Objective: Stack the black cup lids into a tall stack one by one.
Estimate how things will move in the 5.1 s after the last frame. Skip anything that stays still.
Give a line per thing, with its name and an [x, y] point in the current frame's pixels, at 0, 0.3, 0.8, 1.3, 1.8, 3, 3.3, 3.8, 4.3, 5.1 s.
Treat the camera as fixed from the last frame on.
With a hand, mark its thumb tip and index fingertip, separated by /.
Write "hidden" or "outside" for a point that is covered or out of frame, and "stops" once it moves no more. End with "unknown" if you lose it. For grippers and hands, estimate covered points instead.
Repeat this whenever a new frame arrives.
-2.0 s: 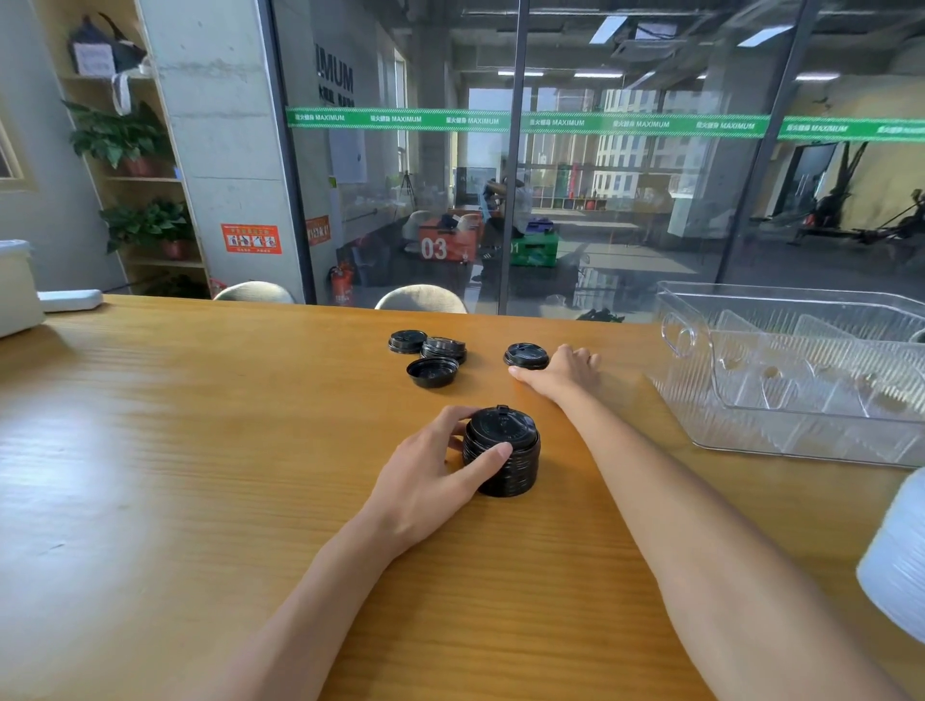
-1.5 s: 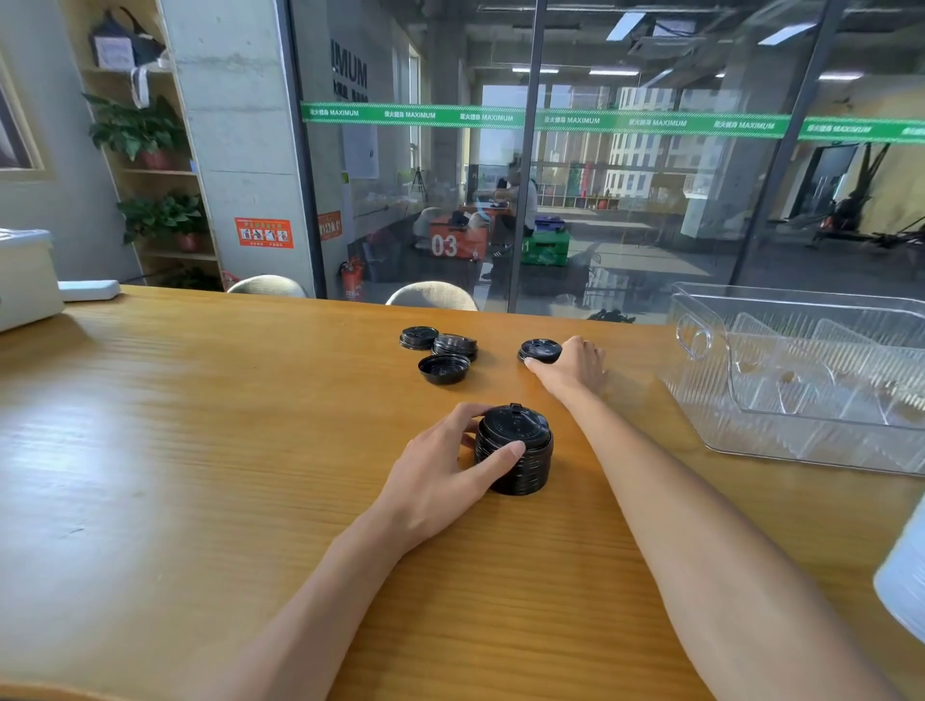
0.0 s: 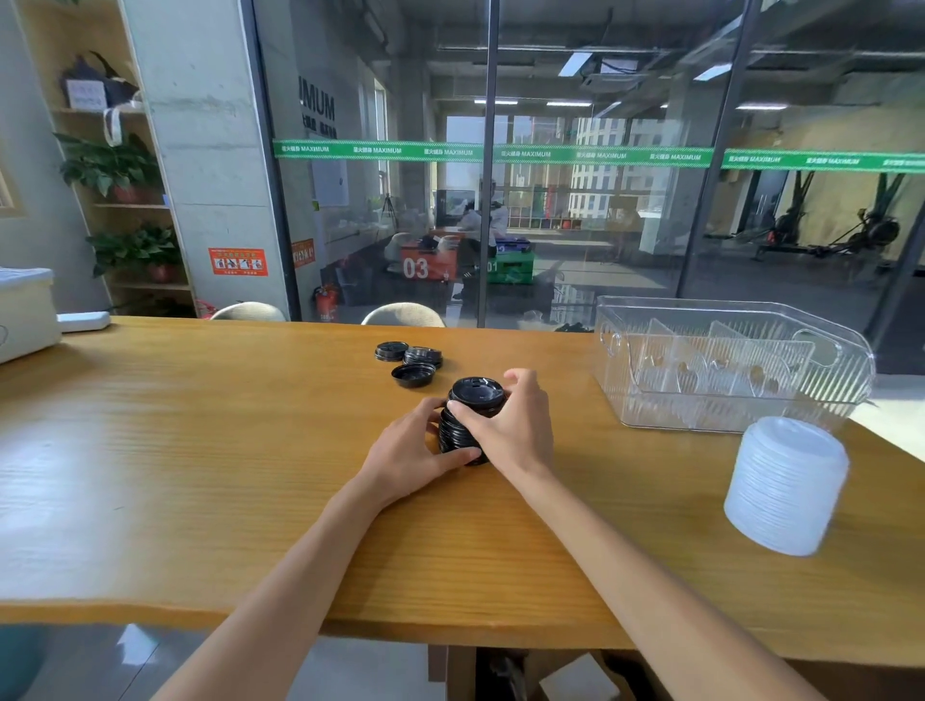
black cup lid: [477, 393] [472, 402] [469, 407] [467, 408] [470, 410] [470, 410] [471, 411] [471, 409] [474, 410] [480, 411]
left hand: [478, 450]/[449, 397] [473, 452]/[447, 404] [473, 452]/[447, 391] [472, 451]/[450, 398] [475, 452]/[449, 399] [473, 434]/[458, 404] [477, 433]/[461, 406] [475, 424]/[463, 401] [476, 427]/[459, 393] [431, 391]/[402, 377]
right hand: [453, 402]/[505, 377] [441, 412]/[487, 390] [437, 418]/[488, 401] [435, 419]/[487, 407] [442, 417]/[487, 408] [478, 424]/[489, 407] [479, 424]/[490, 407] [479, 425]/[484, 407] [483, 421]/[491, 399] [485, 424]/[495, 401]

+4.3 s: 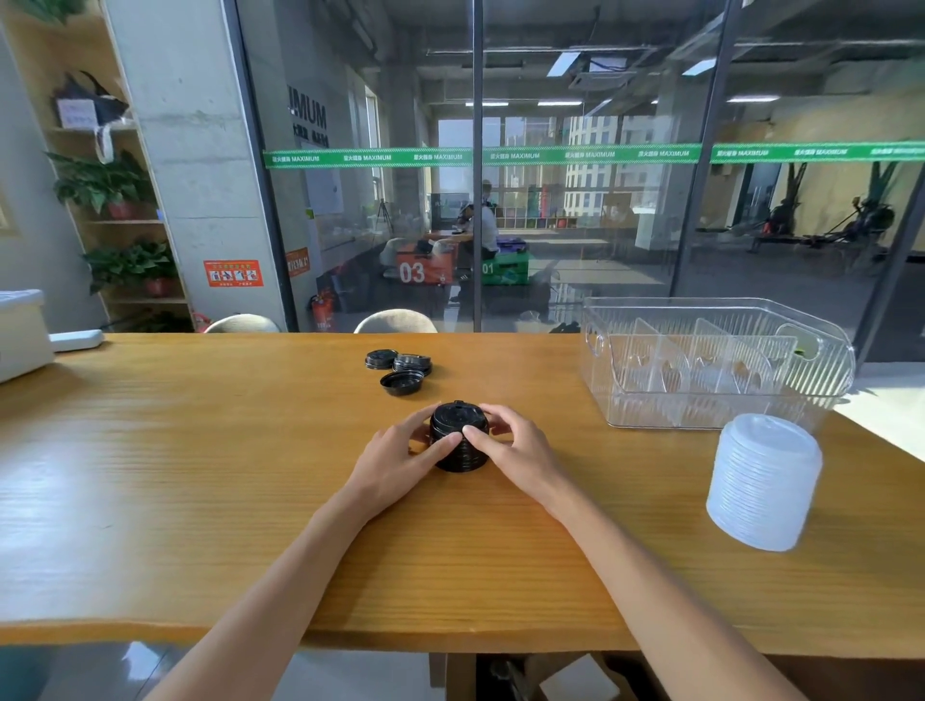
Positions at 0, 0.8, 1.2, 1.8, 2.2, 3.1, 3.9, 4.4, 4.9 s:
black cup lid: [402, 382] [402, 382] [408, 380] [408, 377] [401, 391] [396, 400] [453, 409] [458, 414] [460, 412]
left hand: [458, 434]/[444, 400] [418, 398]/[390, 385] [431, 380]/[371, 365] [427, 375]/[388, 366] [423, 385]/[385, 376] [416, 409]/[379, 378] [486, 409]/[443, 397] [487, 415]/[441, 405] [460, 436]/[436, 409]
right hand: [466, 428]/[475, 405] [468, 430]/[480, 406] [467, 429]/[478, 405] [470, 430]/[480, 405] [469, 430]/[481, 405] [467, 430]/[479, 407] [455, 450]/[474, 414] [458, 444]/[472, 394] [461, 438]/[476, 394]

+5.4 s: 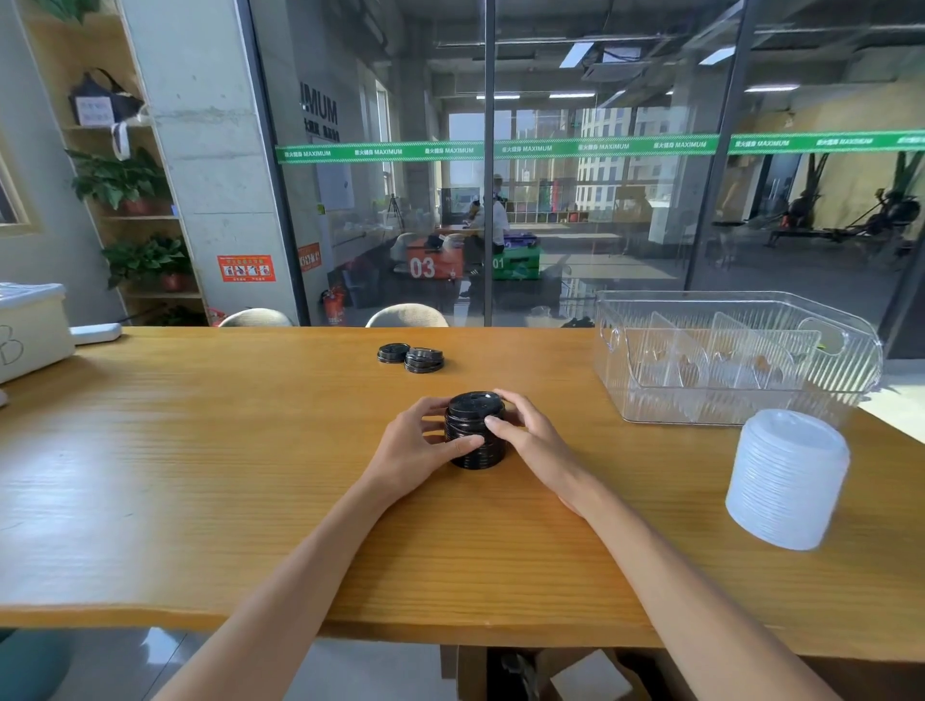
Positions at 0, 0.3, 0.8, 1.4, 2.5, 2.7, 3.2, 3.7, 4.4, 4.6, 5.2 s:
black cup lid: [476, 408] [474, 409] [478, 409] [477, 411] [479, 412] [479, 412] [433, 394] stops
left hand: [482, 441]/[455, 400] [481, 438]/[454, 399] [473, 419]/[458, 398] [474, 423]/[466, 395] [481, 428]/[474, 399] [483, 429]/[474, 400] [488, 445]/[459, 399] [460, 432]/[430, 388] [442, 424]/[414, 383] stops
right hand: [485, 415]/[488, 390] [483, 419]/[486, 398] [487, 417]/[488, 394] [483, 421]/[489, 397] [488, 425]/[496, 399] [488, 426]/[496, 399] [497, 402]/[496, 396] [468, 369]/[480, 367] [427, 369]/[459, 361] [423, 366]/[460, 360] [415, 357]/[445, 362]

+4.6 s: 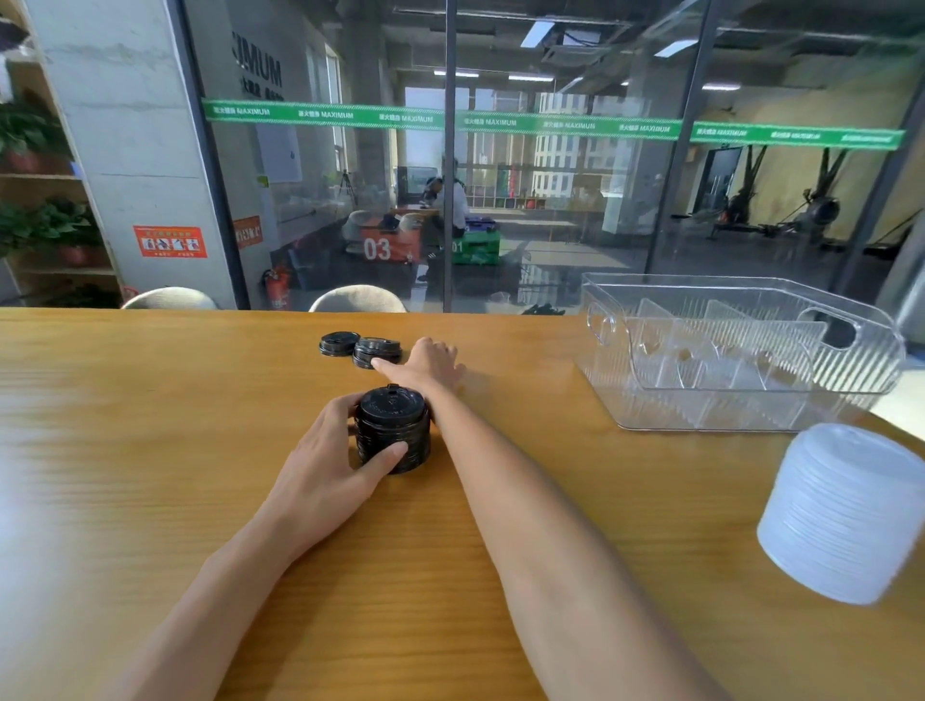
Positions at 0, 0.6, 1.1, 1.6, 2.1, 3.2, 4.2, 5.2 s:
black cup lid: [377, 348] [376, 348] [388, 338] [413, 337] [423, 375] [381, 432] [415, 408] [411, 420]
left hand: [400, 442]/[366, 387] [395, 437]/[361, 385] [397, 436]/[360, 384] [403, 444]/[367, 390] [420, 472]/[390, 404] [438, 455]/[388, 386] [428, 441]/[387, 375] [421, 439]/[391, 395]
right hand: [375, 361]/[421, 353] [366, 349]/[403, 355] [383, 344]/[403, 345] [411, 348]/[440, 328] [437, 392]/[442, 353] [418, 399]/[434, 374] [426, 379]/[418, 382] [429, 424]/[427, 392]

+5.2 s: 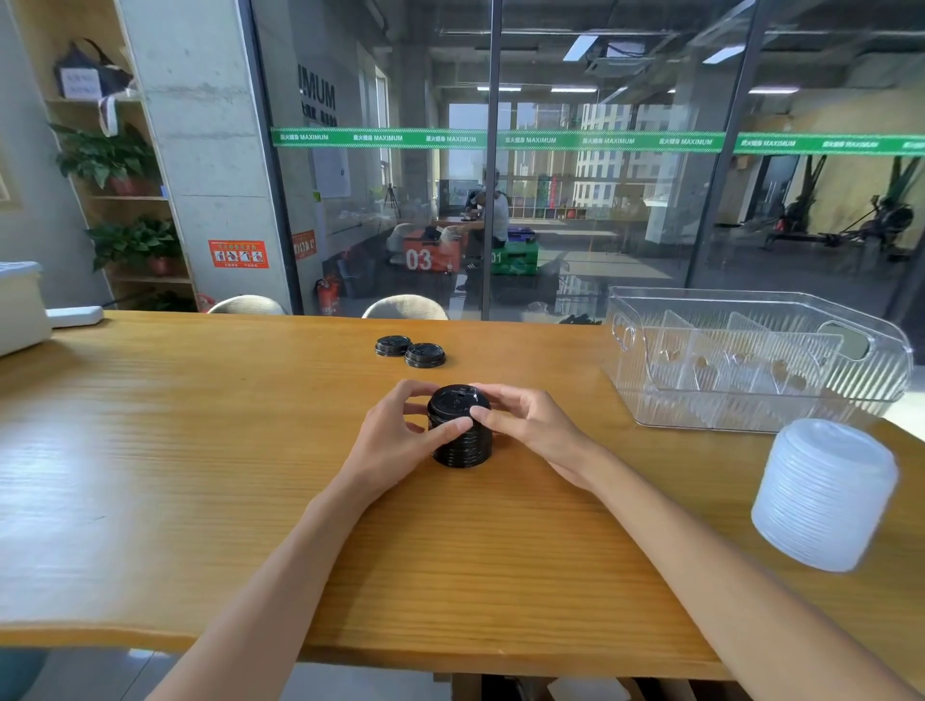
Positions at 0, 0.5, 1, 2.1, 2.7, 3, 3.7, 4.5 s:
left hand: [466, 419]/[440, 385] [460, 415]/[444, 385] [462, 419]/[452, 391] [464, 425]/[448, 410] [465, 421]/[455, 388] [467, 424]/[459, 391] [469, 433]/[435, 387] [454, 421]/[426, 382]
right hand: [471, 408]/[470, 384] [483, 402]/[475, 383] [484, 418]/[483, 390] [482, 417]/[481, 389] [480, 418]/[482, 390] [480, 418]/[483, 390] [485, 372]/[486, 362] [430, 376]/[450, 348]

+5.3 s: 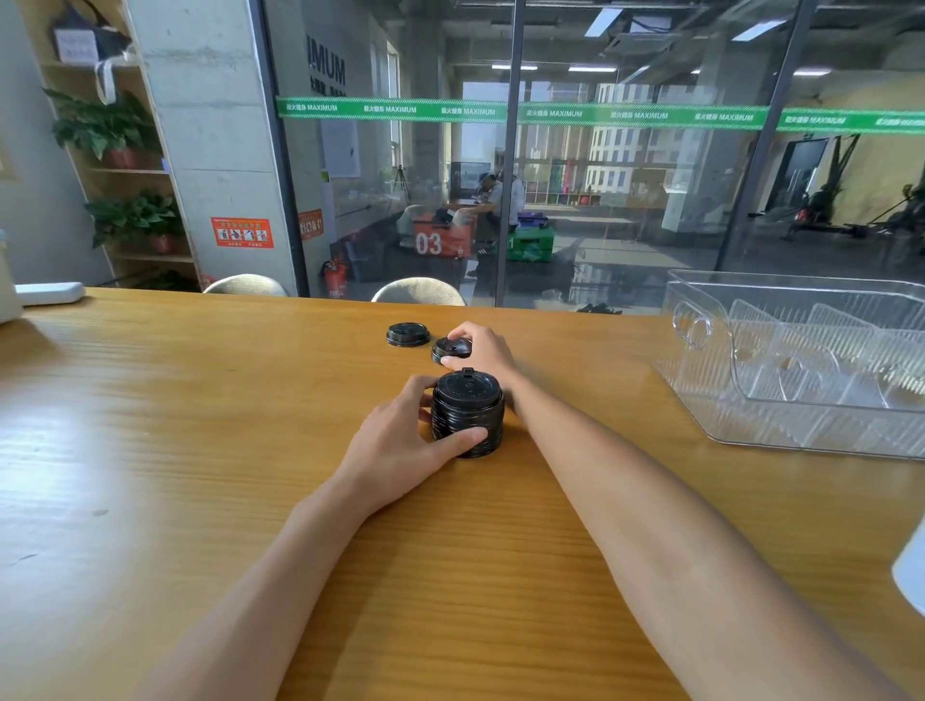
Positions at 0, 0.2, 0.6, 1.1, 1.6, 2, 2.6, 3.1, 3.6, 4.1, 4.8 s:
black cup lid: [452, 350] [459, 354] [495, 368] [535, 393] [564, 366] [552, 376] [562, 416] [561, 420] [597, 433] [595, 432] [591, 424]
left hand: [483, 430]/[444, 376] [483, 431]/[444, 376] [485, 434]/[447, 378] [492, 446]/[452, 383] [497, 446]/[453, 384] [516, 448]/[462, 389] [530, 451]/[469, 391] [523, 448]/[470, 390] [536, 459]/[488, 385] [536, 465]/[491, 392] [514, 416]/[497, 376]
right hand: [446, 362]/[453, 342] [448, 366]/[461, 340] [468, 371]/[492, 343] [497, 399]/[510, 370] [511, 362]/[541, 339] [470, 368]/[510, 343] [503, 383]/[511, 372] [502, 413]/[531, 381] [490, 411]/[548, 400] [484, 414]/[536, 391] [530, 414]/[540, 382]

